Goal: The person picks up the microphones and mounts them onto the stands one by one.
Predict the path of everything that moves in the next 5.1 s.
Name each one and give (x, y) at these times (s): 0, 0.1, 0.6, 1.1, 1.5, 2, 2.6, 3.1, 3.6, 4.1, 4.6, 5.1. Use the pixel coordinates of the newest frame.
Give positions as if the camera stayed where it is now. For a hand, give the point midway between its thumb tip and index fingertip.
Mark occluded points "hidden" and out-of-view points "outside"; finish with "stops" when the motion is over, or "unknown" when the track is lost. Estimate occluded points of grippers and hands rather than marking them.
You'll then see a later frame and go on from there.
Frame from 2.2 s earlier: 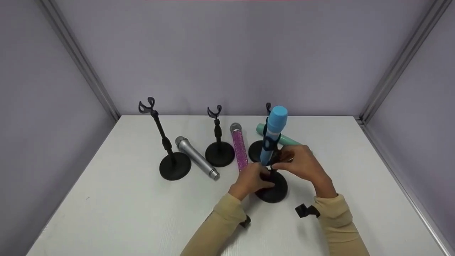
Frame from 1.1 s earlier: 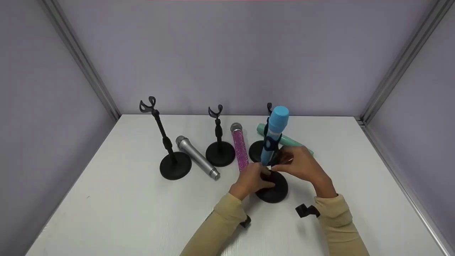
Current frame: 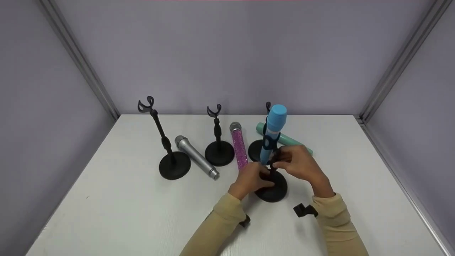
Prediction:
blue microphone: (272, 132) (272, 132) (273, 132) (273, 133) (273, 133) (275, 133) (296, 131) (324, 129) (346, 126) (357, 123) (361, 121) (361, 121)
black microphone stand: (272, 168) (272, 168) (272, 167) (273, 168) (273, 168) (276, 168) (293, 166) (318, 163) (337, 160) (346, 157) (350, 155) (350, 155)
left hand: (271, 178) (271, 178) (270, 178) (266, 181) (265, 184) (268, 185) (283, 184) (302, 181) (318, 179) (326, 175) (329, 173) (330, 173)
right hand: (272, 162) (272, 162) (274, 162) (275, 173) (274, 178) (276, 183) (293, 182) (314, 181) (331, 179) (342, 175) (345, 173) (345, 172)

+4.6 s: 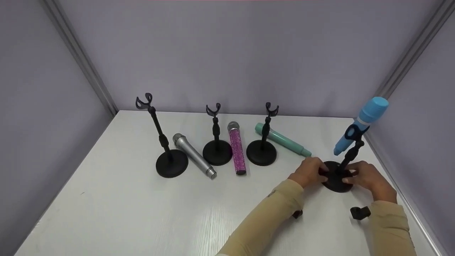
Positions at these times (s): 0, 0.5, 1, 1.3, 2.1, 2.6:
left hand: (327, 176) (328, 176) (328, 176) (328, 171) (284, 168) (264, 173)
right hand: (343, 176) (343, 175) (343, 174) (343, 175) (307, 156) (291, 139)

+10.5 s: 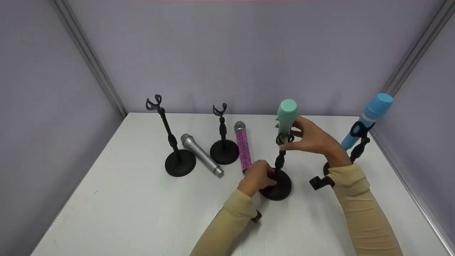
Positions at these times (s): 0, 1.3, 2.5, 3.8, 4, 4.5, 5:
mint green microphone: (286, 122) (288, 132) stops
right hand: (278, 134) (278, 141) (288, 142) (277, 160) stops

